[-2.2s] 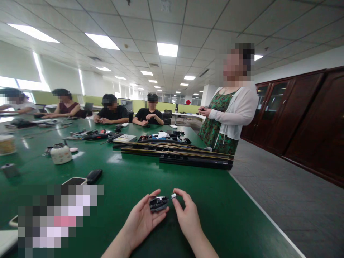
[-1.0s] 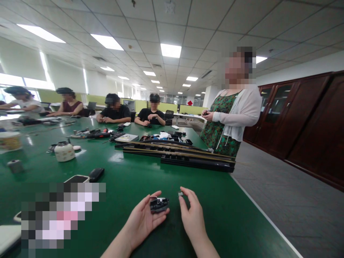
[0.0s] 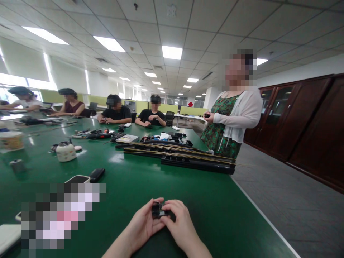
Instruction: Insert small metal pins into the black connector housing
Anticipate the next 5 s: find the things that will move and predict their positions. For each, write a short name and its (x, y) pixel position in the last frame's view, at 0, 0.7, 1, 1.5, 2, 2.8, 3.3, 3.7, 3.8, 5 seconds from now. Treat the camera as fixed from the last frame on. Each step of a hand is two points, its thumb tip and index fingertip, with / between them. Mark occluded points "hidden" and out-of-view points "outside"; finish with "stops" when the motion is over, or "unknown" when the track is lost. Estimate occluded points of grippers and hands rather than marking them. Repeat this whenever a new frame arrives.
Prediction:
left hand: (157, 200)/(162, 199) (156, 198)/(162, 197) (161, 205)/(160, 195) (159, 218)/(159, 205) (154, 219)/(158, 207) (153, 219)/(158, 207) (154, 220)/(158, 206) (155, 218)/(159, 204) (155, 217)/(158, 203) (154, 217)/(158, 206)
right hand: (165, 218)/(161, 211) (168, 216)/(164, 203) (168, 212)/(166, 200) (170, 213)/(166, 200) (170, 216)/(165, 204) (171, 214)/(165, 203) (172, 211)/(165, 205) (168, 213)/(163, 208) (166, 216)/(163, 208) (166, 216)/(163, 209)

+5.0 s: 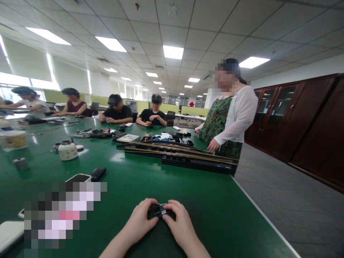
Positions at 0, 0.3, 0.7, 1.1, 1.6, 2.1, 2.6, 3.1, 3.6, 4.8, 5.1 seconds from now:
small silver metal piece: (163, 212) (166, 208) (173, 202) (181, 196) (185, 194) (174, 203) (165, 207) (163, 213) stops
right hand: (166, 216)/(163, 209) (169, 211)/(166, 205) (175, 205)/(173, 197) (182, 198)/(182, 192) (186, 197)/(185, 190) (175, 205)/(172, 199) (167, 210)/(164, 203) (166, 219)/(162, 209) (169, 216)/(166, 205) (169, 218)/(167, 203) (169, 216)/(167, 203)

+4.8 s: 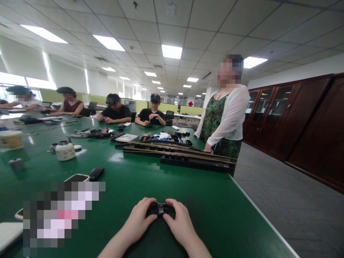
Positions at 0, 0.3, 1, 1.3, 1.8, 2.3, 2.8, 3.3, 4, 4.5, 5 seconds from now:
small silver metal piece: (161, 211) (160, 210) (160, 210) (160, 210) (160, 210) (160, 212) (160, 212) (161, 214) (163, 208) (170, 201) (175, 197)
right hand: (167, 216)/(165, 202) (167, 215)/(166, 201) (166, 215)/(165, 202) (166, 215)/(166, 202) (166, 215)/(165, 202) (167, 215)/(165, 203) (165, 216)/(163, 206) (164, 218)/(162, 211) (166, 212)/(164, 206) (172, 203)/(171, 197) (177, 199)/(176, 193)

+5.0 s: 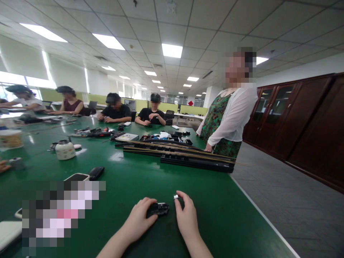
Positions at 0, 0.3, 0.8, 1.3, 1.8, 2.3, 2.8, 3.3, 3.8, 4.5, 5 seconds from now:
black connector housing: (160, 209) (160, 209) (159, 209) (157, 208) (158, 210) (159, 207) (159, 203) stops
small silver metal piece: (176, 196) (177, 196) (174, 198) (163, 205) (161, 212) (160, 209) (161, 205) (161, 203) (162, 202) (162, 204) (162, 205)
left hand: (154, 216)/(158, 203) (154, 217)/(159, 203) (153, 217)/(158, 203) (152, 217)/(158, 203) (152, 216)/(158, 204) (152, 214)/(157, 200) (156, 211)/(158, 197) (159, 209)/(157, 193) (159, 208)/(157, 195) stops
right hand: (177, 199)/(176, 193) (179, 198)/(177, 192) (176, 201)/(173, 194) (164, 209)/(162, 204) (163, 218)/(159, 211) (166, 214)/(163, 201) (168, 207)/(165, 195) (167, 206)/(164, 196) (168, 205)/(164, 196) (166, 205)/(163, 197) (165, 208)/(162, 201)

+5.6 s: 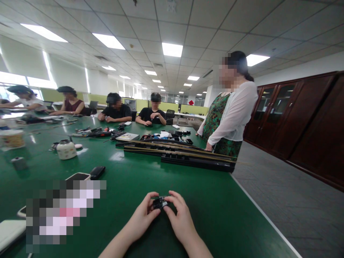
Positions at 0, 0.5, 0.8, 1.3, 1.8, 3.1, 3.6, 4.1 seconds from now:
small silver metal piece: (164, 204) (170, 199) (173, 196) (178, 193) (179, 192) (168, 200) (164, 206) (164, 208)
right hand: (167, 206)/(164, 200) (171, 202)/(168, 195) (174, 199)/(172, 193) (179, 196)/(177, 189) (180, 195)/(179, 189) (170, 202)/(167, 196) (165, 208)/(162, 203) (165, 212)/(162, 206)

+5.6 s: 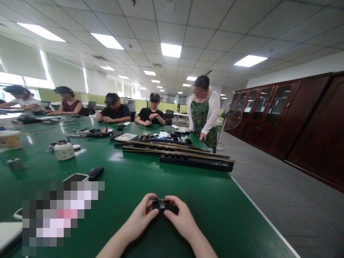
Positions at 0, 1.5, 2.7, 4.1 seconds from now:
small silver metal piece: (162, 206) (161, 211) (162, 211) (173, 198)
left hand: (158, 210)/(158, 198) (153, 215)/(156, 202) (154, 217)/(157, 205) (155, 216)/(158, 205)
right hand: (167, 213)/(165, 198) (167, 214)/(163, 202) (165, 215)/(161, 208) (174, 200)/(174, 193)

